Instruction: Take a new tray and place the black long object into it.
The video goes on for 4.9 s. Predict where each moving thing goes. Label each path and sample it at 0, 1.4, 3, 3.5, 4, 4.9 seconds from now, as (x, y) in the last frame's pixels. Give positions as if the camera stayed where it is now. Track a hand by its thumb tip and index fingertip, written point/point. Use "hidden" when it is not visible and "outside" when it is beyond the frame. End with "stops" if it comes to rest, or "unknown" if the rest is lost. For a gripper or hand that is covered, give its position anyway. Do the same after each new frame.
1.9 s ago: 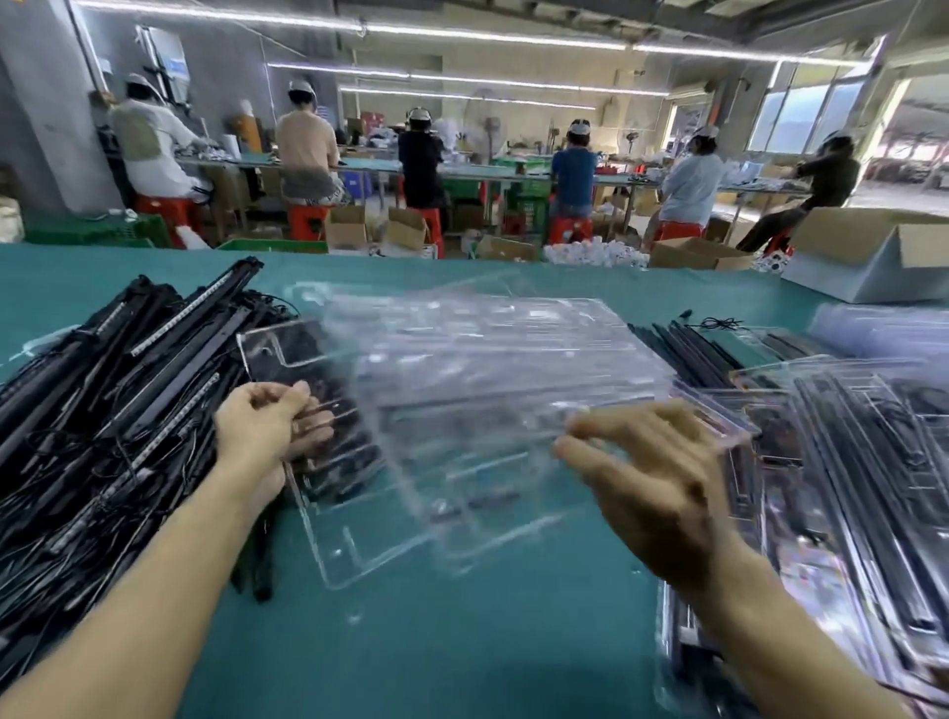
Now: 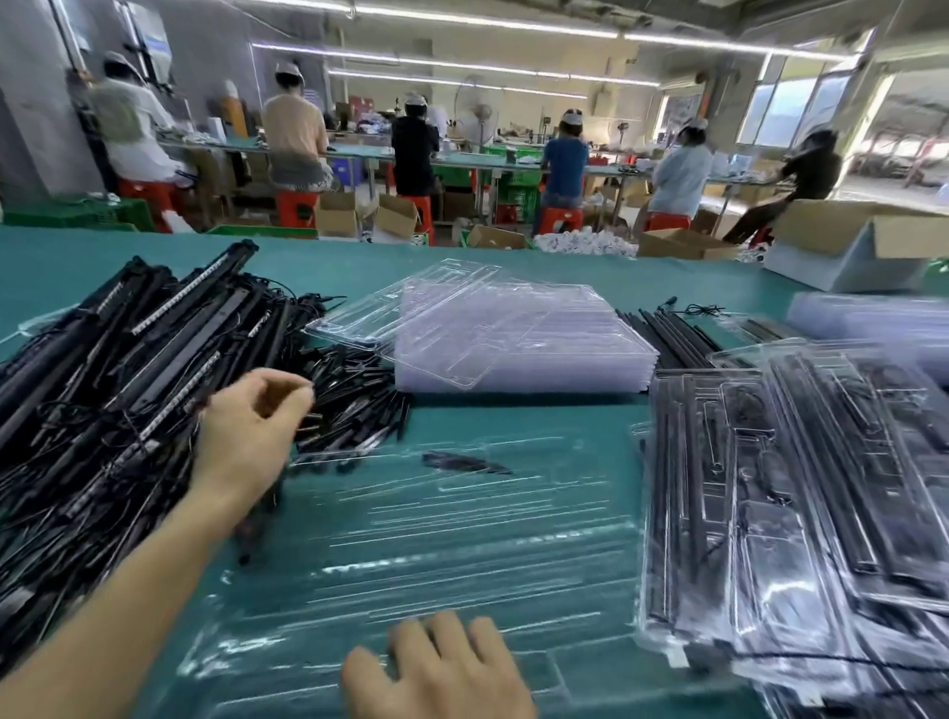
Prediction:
clear plastic clamshell tray: hidden (448, 561) (446, 537) (446, 548) (425, 575) (425, 575)
long black tube: hidden hidden (675, 350) (623, 375) (558, 407) (508, 341)
clear tray filled with black parts: (741, 519) (799, 505) (755, 471) (738, 488) (714, 511) (714, 511)

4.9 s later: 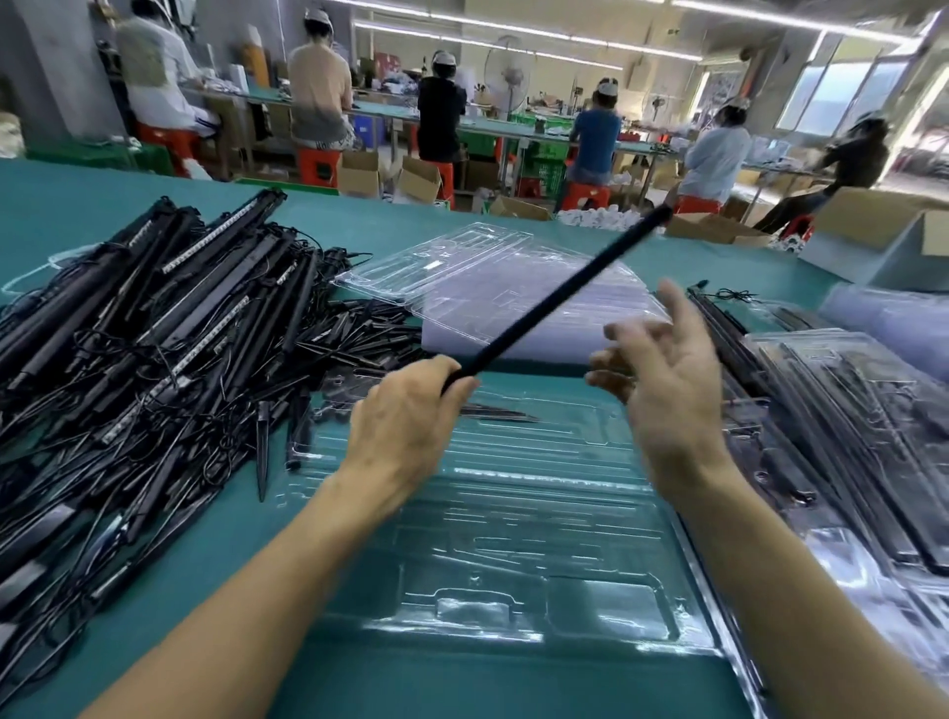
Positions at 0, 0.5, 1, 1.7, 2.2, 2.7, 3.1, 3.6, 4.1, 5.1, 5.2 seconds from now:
clear plastic clamshell tray: (489, 519) (489, 519) (489, 519) (489, 519) (489, 519) (489, 519) (489, 519) (465, 517) (462, 521) (465, 512) (458, 516)
long black tube: (552, 301) (431, 359) (452, 453) (469, 483) (456, 472) (452, 495) (455, 494) (467, 495) (464, 498) (445, 481) (445, 481)
left hand: (470, 371)/(458, 380) (460, 365)/(468, 386) (519, 501)/(491, 514) (506, 526)/(492, 482) (508, 519)/(487, 469) (479, 491)/(463, 495) (478, 471)/(464, 472) (364, 476)/(343, 463) (364, 452)/(341, 458) (342, 462)/(283, 451) (332, 473)/(275, 463)
right hand: (630, 319)/(649, 281) (502, 431)/(492, 434) (598, 462)/(586, 467) (593, 488)/(582, 480) (583, 485)/(573, 479) (580, 511)/(569, 503) (592, 502)/(588, 500) (635, 505)/(633, 511) (636, 511)/(612, 510) (571, 367)/(551, 371) (545, 358)/(526, 356)

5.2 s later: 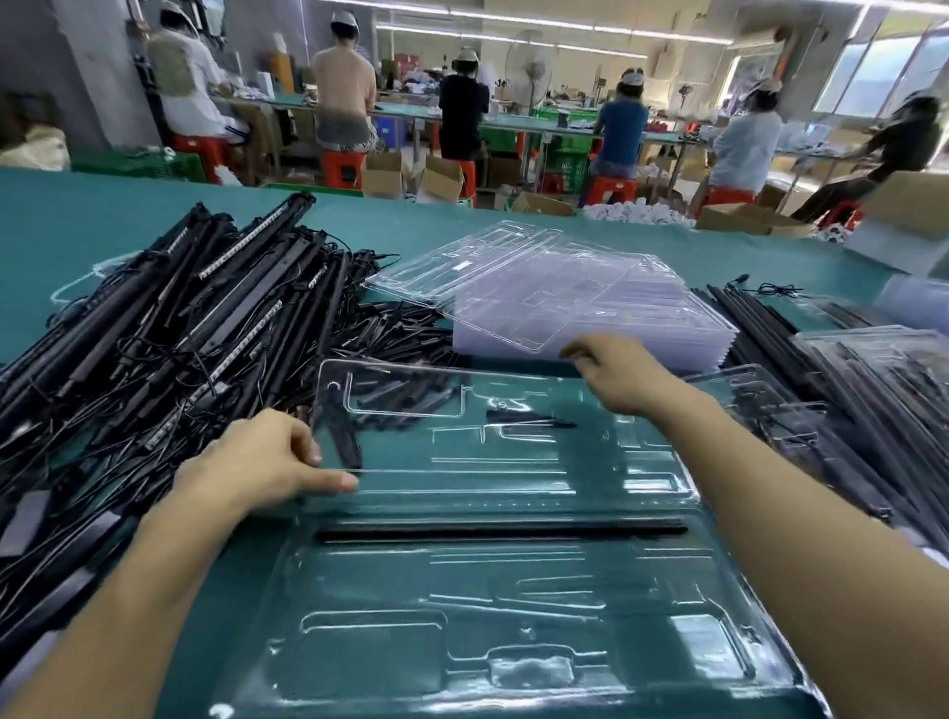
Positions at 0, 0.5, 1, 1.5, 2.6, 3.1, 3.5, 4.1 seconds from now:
clear plastic clamshell tray: (504, 534) (491, 556) (481, 560) (489, 515) (493, 491) (491, 494) (481, 499) (459, 497)
short black pointed stake: (529, 418) (529, 418) (524, 415) (657, 336) (562, 540) (560, 545) (558, 545) (548, 547)
left hand: (368, 482)/(310, 470) (364, 492)/(312, 479) (362, 493)/(308, 485) (359, 449)/(317, 433) (361, 415)/(328, 400) (443, 506)/(431, 473) (438, 504)/(434, 471) (344, 340)/(300, 331)
right hand: (582, 360)/(561, 359) (526, 434)/(521, 412) (514, 419)/(501, 386) (657, 330)/(660, 319) (580, 540)/(571, 533) (602, 542)/(561, 518) (556, 522)/(560, 498) (557, 511)/(565, 518)

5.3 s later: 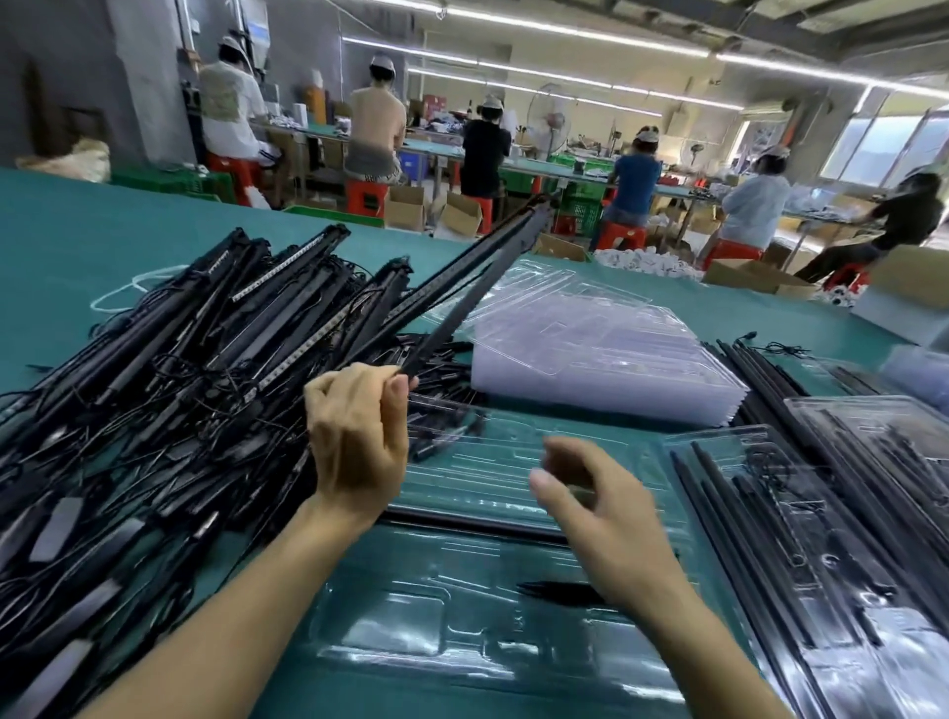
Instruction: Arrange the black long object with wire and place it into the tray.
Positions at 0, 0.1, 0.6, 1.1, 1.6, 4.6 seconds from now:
black folding lamp with wire: (445, 289) (493, 289) (575, 354) (618, 379) (620, 414) (749, 382)
black folding lamp with wire: (326, 341) (326, 341) (445, 355) (405, 310) (371, 307) (183, 510)
left hand: (389, 369)/(400, 388) (408, 379)/(416, 389) (438, 354)/(409, 318) (456, 329)/(409, 328) (387, 288)/(349, 348) (554, 494)/(586, 315)
right hand: (523, 476)/(538, 434) (477, 405)/(514, 353) (546, 316)/(498, 319) (619, 330)/(600, 347) (593, 352)/(619, 368) (761, 313)/(682, 348)

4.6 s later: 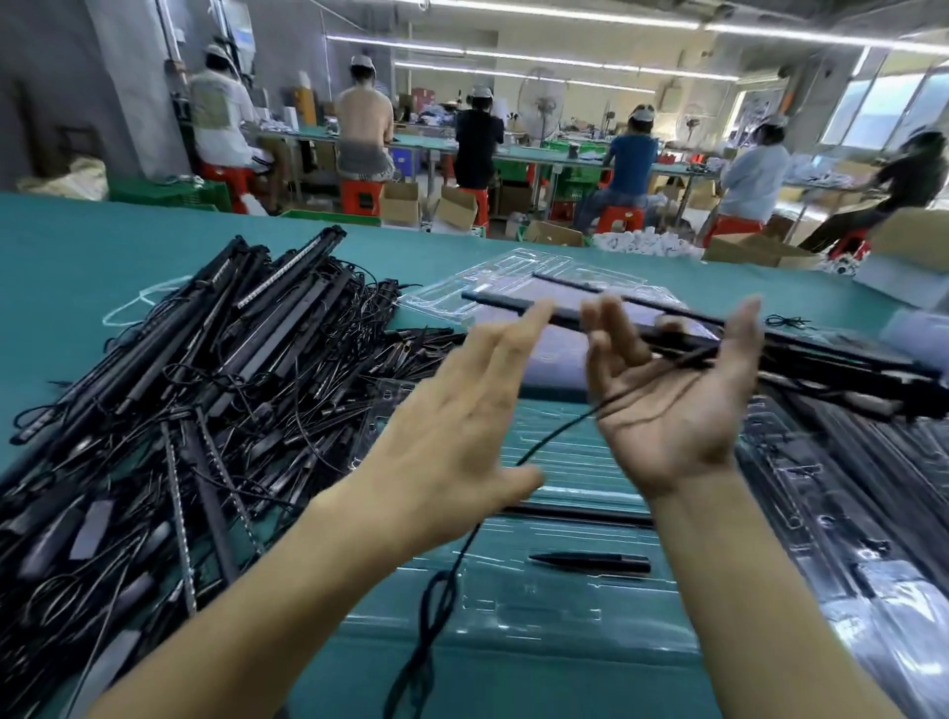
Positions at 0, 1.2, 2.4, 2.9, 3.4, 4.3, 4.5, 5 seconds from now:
black folding lamp with wire: (727, 353) (617, 428) hidden hidden (748, 469) (691, 465) (632, 467) (509, 420)
left hand: (549, 470)/(568, 299) (602, 291)/(570, 210) unknown
right hand: (734, 286)/(662, 324) (498, 387)/(512, 371) unknown

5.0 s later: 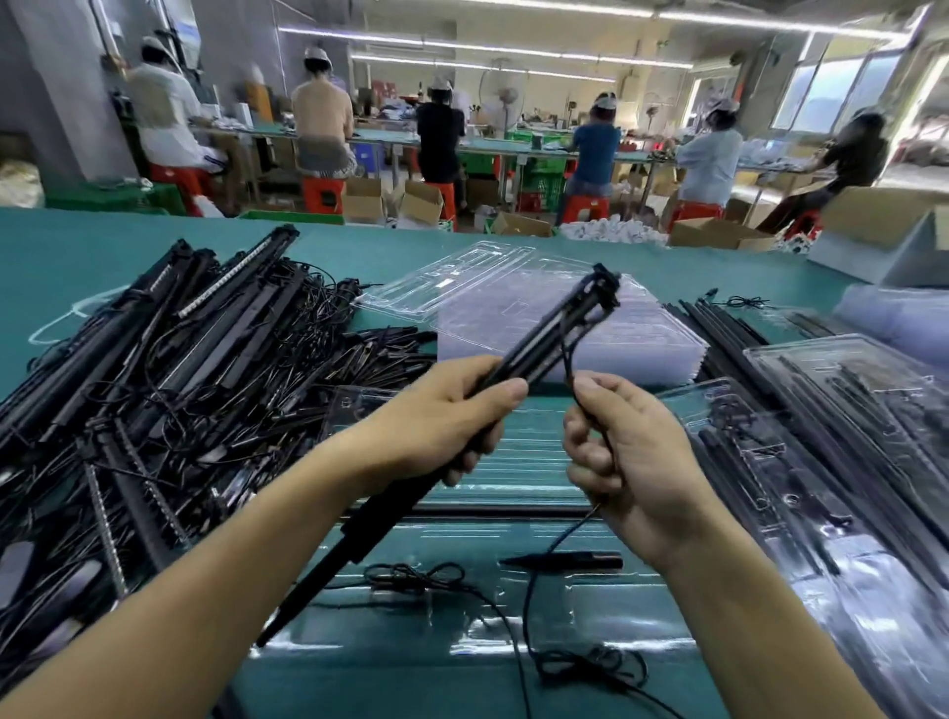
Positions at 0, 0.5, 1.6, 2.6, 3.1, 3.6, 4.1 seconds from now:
black folding lamp with wire: (467, 422) (450, 401) (511, 417) (489, 425) (486, 418) (486, 416) (463, 459)
left hand: (521, 386)/(517, 404) (496, 406)/(482, 420) (551, 479)/(500, 404) (505, 414)/(493, 424) (499, 387)/(500, 404) (489, 379)/(490, 401) (476, 380)/(484, 403)
right hand: (572, 380)/(577, 390) (656, 365)/(629, 353) (583, 440)/(580, 422) (571, 431)/(571, 410) (556, 412)/(555, 390) (535, 434)/(542, 409) (546, 433)/(556, 403)

